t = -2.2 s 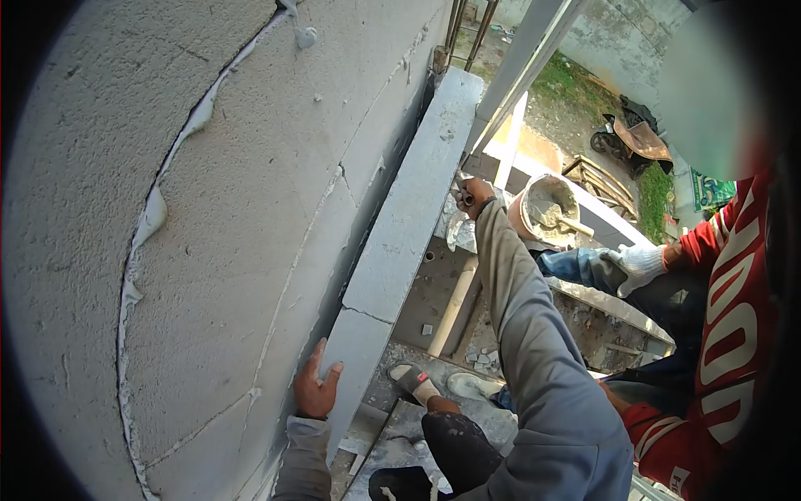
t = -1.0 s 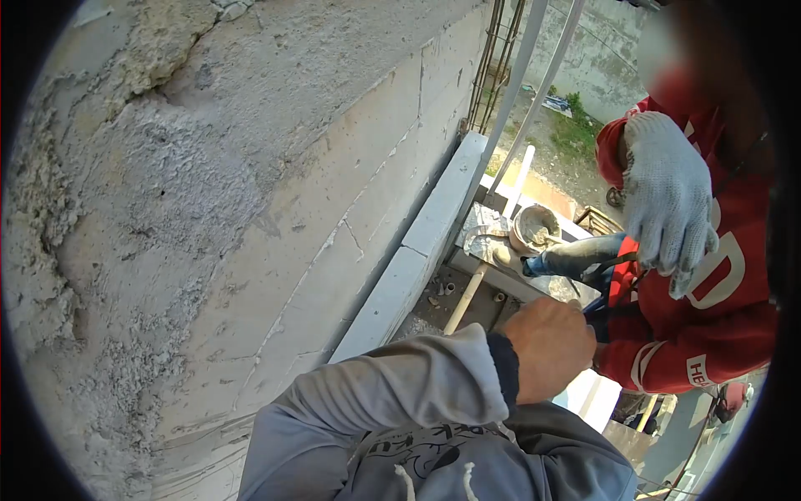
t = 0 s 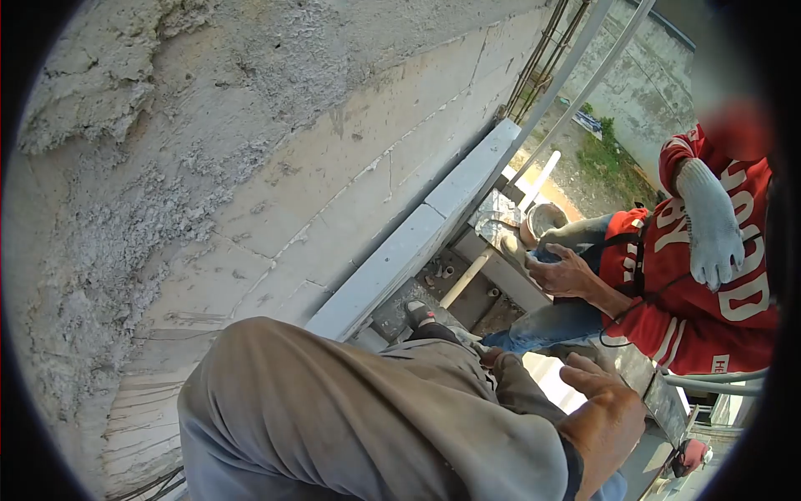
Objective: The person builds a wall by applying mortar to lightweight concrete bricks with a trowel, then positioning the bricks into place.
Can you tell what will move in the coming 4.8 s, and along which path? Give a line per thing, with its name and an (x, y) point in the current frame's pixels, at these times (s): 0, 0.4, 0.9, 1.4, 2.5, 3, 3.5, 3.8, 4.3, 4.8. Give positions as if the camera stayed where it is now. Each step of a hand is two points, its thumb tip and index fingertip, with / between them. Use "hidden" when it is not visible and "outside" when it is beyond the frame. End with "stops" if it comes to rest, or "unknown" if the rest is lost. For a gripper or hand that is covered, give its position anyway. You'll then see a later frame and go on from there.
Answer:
small metal hand tool with orange handle: hidden hidden hidden hidden (480, 294) (454, 338) (437, 395) (436, 389) (438, 402) (436, 403)
left hand: (610, 433)/(617, 393) (523, 394)/(543, 354) (488, 300)/(489, 313) (369, 290)/(370, 296) (390, 336)/(378, 328) (324, 373)/(321, 364) (276, 436)/(278, 431) (275, 431)/(278, 427) (271, 426)/(271, 421) (276, 438)/(278, 434)
right hand: (489, 366)/(493, 368) (475, 361)/(479, 362) (479, 366)/(485, 369) (476, 363)/(484, 365) (487, 308)/(489, 307) (456, 349)/(463, 347) (431, 393)/(448, 406) (427, 391)/(447, 400) (432, 416)/(442, 415) (424, 405)/(444, 414)

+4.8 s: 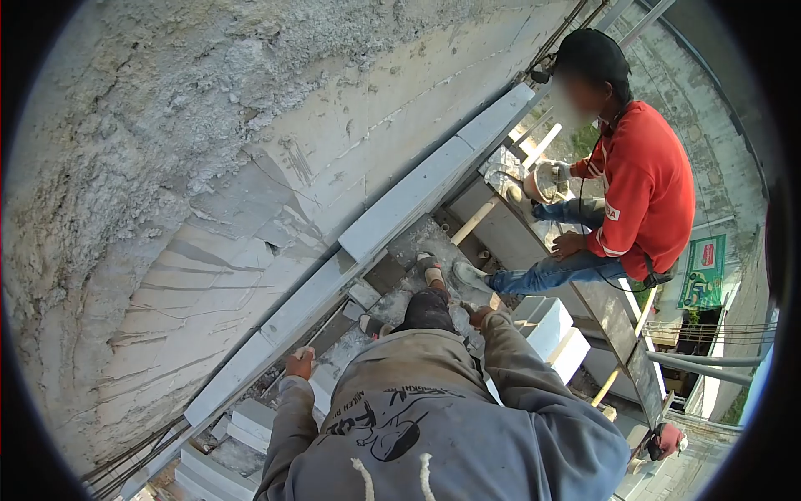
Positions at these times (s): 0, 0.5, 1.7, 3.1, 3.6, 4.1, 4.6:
small metal hand tool with orange handle: (469, 308) (465, 299) (469, 310) (498, 275) (500, 275) (502, 269) (498, 281)
left hand: (311, 349)/(311, 347) (306, 348)/(306, 347) (317, 317)/(313, 316) (366, 277)/(359, 279) (372, 272)/(366, 276) (376, 271)/(371, 274) (378, 269)/(372, 272)
right hand: (460, 309)/(476, 321) (465, 310)/(469, 313) (470, 318)/(473, 322) (502, 284)/(504, 289) (504, 284)/(507, 288) (506, 279)/(507, 282) (500, 290)/(502, 290)

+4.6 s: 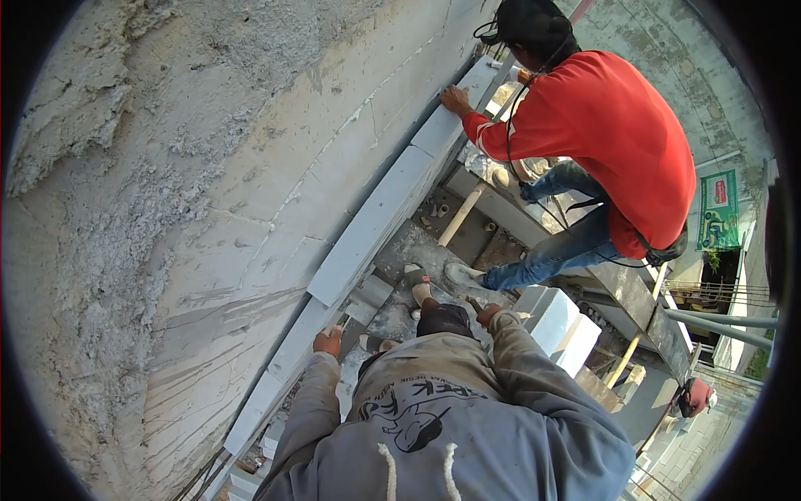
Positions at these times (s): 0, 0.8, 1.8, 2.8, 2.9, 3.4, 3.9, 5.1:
left hand: (340, 327)/(337, 326) (349, 301)/(345, 301) (387, 194)/(378, 185) (416, 152)/(407, 138) stops
right hand: (477, 317)/(482, 313) (483, 312)/(487, 316) (476, 313)/(481, 313) (443, 311)/(454, 313) (448, 309)/(458, 311) (447, 341)/(451, 340) (460, 281)/(462, 282) (479, 99)/(464, 98)

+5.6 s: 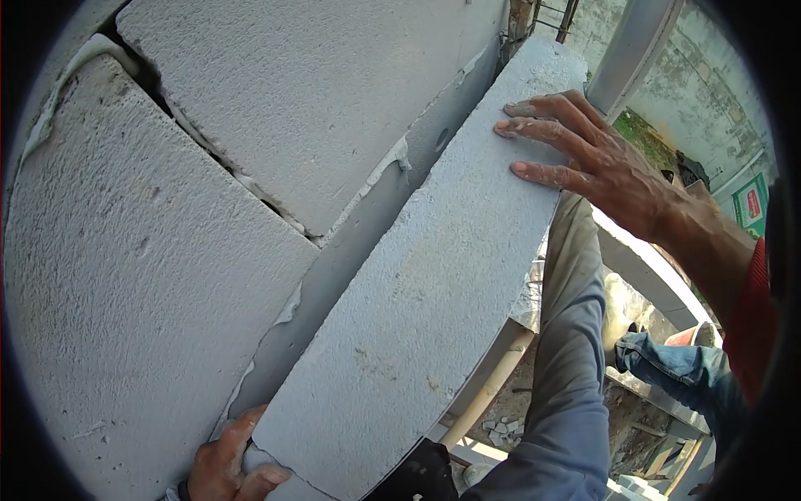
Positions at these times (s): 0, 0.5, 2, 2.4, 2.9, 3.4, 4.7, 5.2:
left hand: (284, 466)/(262, 414) (279, 468)/(267, 424) (273, 462)/(266, 418) (272, 459)/(266, 419) (269, 472)/(263, 430) (269, 473)/(261, 428) (275, 487)/(255, 435) (274, 487)/(257, 436)
right hand: (563, 174)/(511, 179) (561, 182)/(517, 176) (563, 118)/(551, 110) (568, 120)/(559, 108) (559, 129)/(557, 119) (554, 134)/(553, 125) (535, 196)/(532, 179) (518, 252)/(528, 234)

